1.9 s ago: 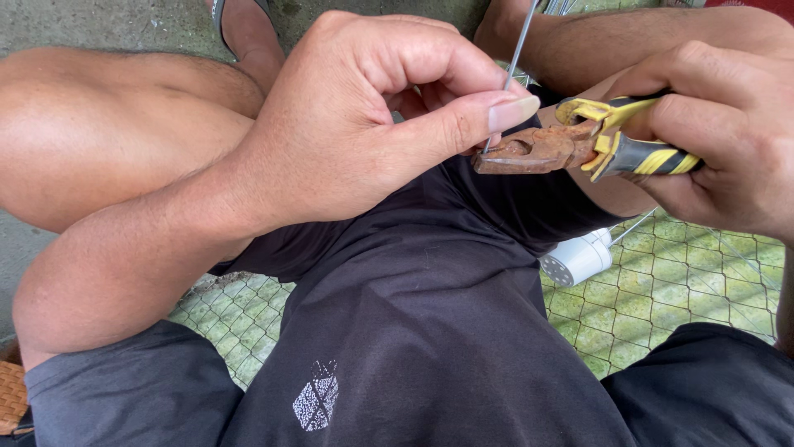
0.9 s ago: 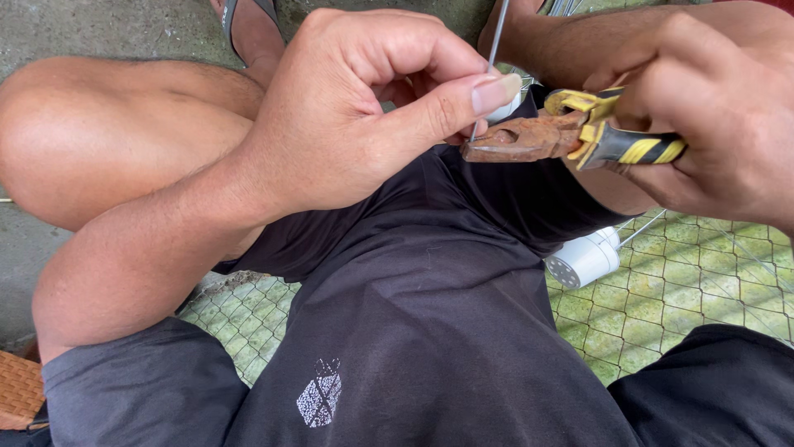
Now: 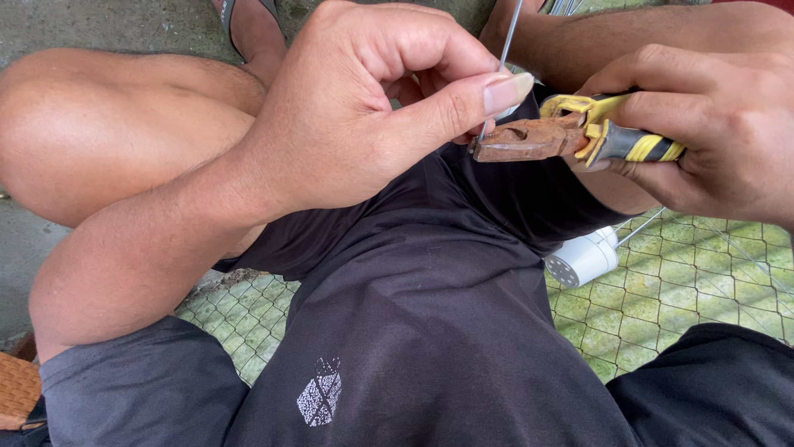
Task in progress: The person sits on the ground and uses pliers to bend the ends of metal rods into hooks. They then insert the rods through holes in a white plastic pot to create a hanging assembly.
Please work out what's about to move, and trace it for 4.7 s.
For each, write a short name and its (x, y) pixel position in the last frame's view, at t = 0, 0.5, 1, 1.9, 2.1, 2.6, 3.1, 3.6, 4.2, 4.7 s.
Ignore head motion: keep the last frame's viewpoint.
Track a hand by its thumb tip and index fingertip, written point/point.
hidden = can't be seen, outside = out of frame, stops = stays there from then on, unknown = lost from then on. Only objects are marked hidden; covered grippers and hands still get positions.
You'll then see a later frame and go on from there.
rusty pliers with yellow and black handles: (587, 134) (582, 135) (576, 129) (574, 95) (557, 88) (533, 147) (525, 142) (523, 142) (520, 145) (527, 123)
thin metal rod: (504, 56) (499, 58) (504, 52) (481, 13) (476, 16) outside outside outside outside outside
left hand: (504, 92)/(498, 99) (494, 93)/(496, 98) (498, 90)/(497, 96) (480, 73)/(486, 78) (472, 75)/(473, 83) (449, 81)/(463, 74) (445, 97)/(461, 92) (447, 102)/(464, 97) (450, 101)/(455, 102) (458, 89)/(458, 89)
right hand: (591, 156)/(601, 124) (580, 155)/(618, 113) (598, 134)/(598, 80) (584, 97)/(644, 76) (592, 88)/(634, 72) (563, 169)/(558, 197) (557, 158)/(568, 190) (555, 149)/(587, 176) (549, 190)/(586, 177) (538, 174)/(544, 142)

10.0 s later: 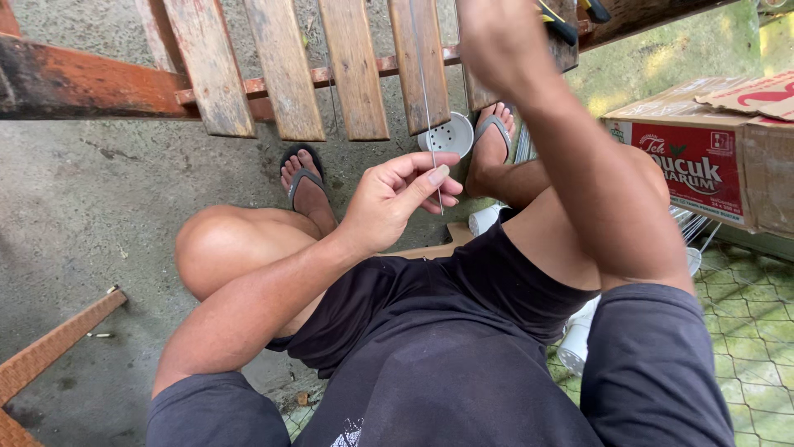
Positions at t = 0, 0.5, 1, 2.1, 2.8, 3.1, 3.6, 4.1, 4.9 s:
rusty pliers with yellow and black handles: (555, 12) (593, 58) (630, 101) (571, 257) (577, 253) (580, 256) (557, 248) (542, 229) (530, 198)
thin metal rod: (424, 93) (411, 75) (431, 150) (468, 198) (466, 196) (470, 197) (465, 195) (456, 191) (446, 188)
left hand: (437, 171)/(456, 158) (426, 178)/(447, 158) (430, 194)/(448, 189) (467, 238)/(475, 240) (468, 232)/(474, 237) (471, 231)/(475, 238) (467, 226)/(466, 232) (453, 225)/(451, 232) (445, 215)/(453, 217)

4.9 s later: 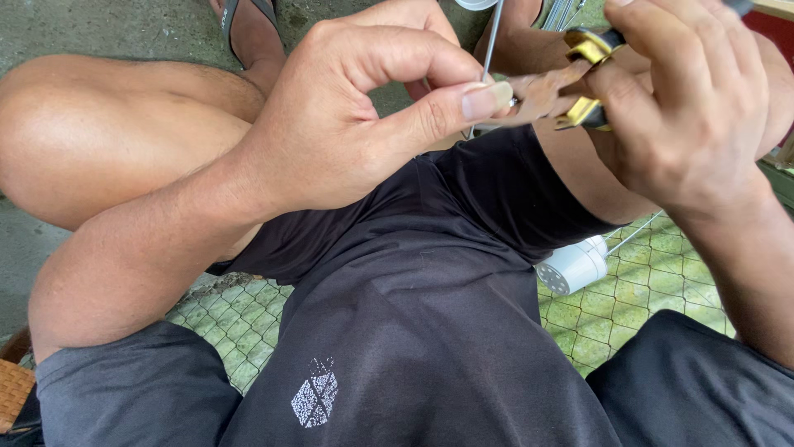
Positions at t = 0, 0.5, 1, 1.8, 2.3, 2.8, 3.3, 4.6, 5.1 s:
rusty pliers with yellow and black handles: (573, 87) (558, 160) (555, 170) (556, 163) (564, 163) (545, 171) (547, 165) (517, 103) outside
thin metal rod: (490, 52) (476, 68) (491, 70) (466, 57) (481, 54) (476, 62) (487, 50) outside outside
left hand: (480, 102)/(486, 106) (464, 125)/(476, 117) (469, 157)/(485, 144) (466, 119)/(452, 132) (479, 110)/(465, 113) (470, 122)/(463, 131) (479, 126)/(471, 133) (447, 77)/(450, 82) (420, 62)/(431, 50)
right hand: (586, 81)/(618, 66) (583, 204)/(560, 211) (593, 206)/(588, 206) (566, 214)/(556, 188) (570, 210)/(591, 195) (573, 211)/(571, 219) (573, 210)/(566, 211) (512, 143)/(523, 101) outside

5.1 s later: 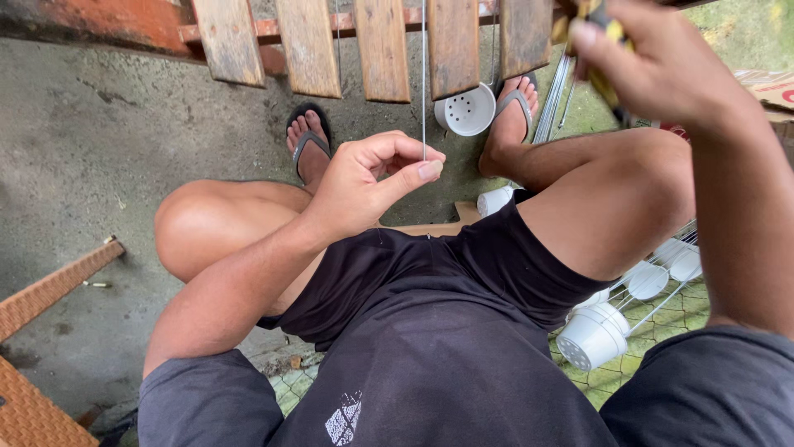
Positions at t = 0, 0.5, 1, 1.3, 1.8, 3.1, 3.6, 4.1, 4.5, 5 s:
thin metal rod: (423, 81) (417, 89) (427, 106) (434, 100) (416, 114) (396, 70) (427, 107) (430, 107) (448, 118) (464, 150)
white plastic pot: hidden hidden hidden hidden hidden hidden (419, 177) (423, 164) (397, 187) (456, 202)
left hand: (429, 170)/(437, 162) (425, 182)/(431, 168) (423, 169)/(439, 153) (403, 134)/(428, 129) (417, 193)/(412, 191) (434, 112)/(430, 87) (402, 198)/(411, 185) (411, 215)/(411, 201) (400, 211)/(392, 200) (436, 203)/(441, 189)

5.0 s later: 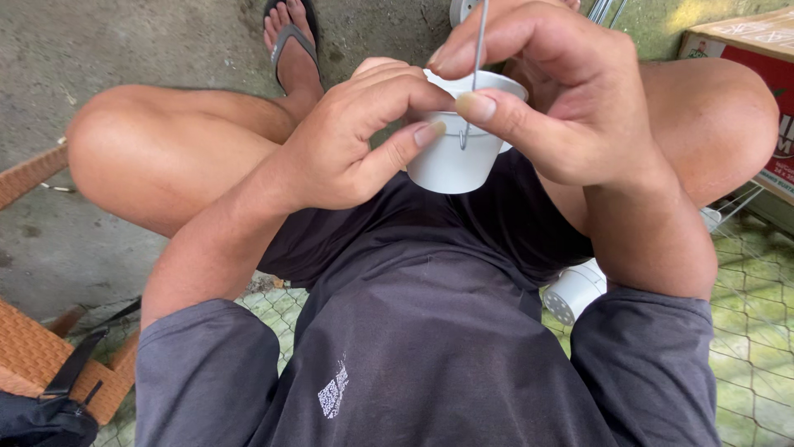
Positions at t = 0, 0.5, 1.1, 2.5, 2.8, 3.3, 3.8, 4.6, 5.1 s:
thin metal rod: (478, 62) (512, 60) (509, 58) (505, 51) (457, 51) (395, 24) (382, 22) (262, 13) (256, 16)
white plastic pot: (457, 134) (458, 139) (462, 138) (445, 125) (432, 122) (407, 133) (409, 145) (373, 168) (368, 160)
left hand: (433, 133)/(440, 115) (440, 165)/(444, 152) (444, 164)/(449, 154) (448, 167)/(412, 60) (434, 153)/(421, 65) (402, 134)/(398, 63) (390, 150)/(401, 77) (278, 159)/(401, 89) (261, 154)/(390, 78)
right hand: (464, 97)/(463, 66) (484, 139)/(489, 101) (478, 134)/(484, 98) (458, 143)/(484, 126) (443, 134)/(459, 119) (553, 24)/outside (537, 2)/outside (475, 163)/(464, 148) (449, 173)/(448, 138)

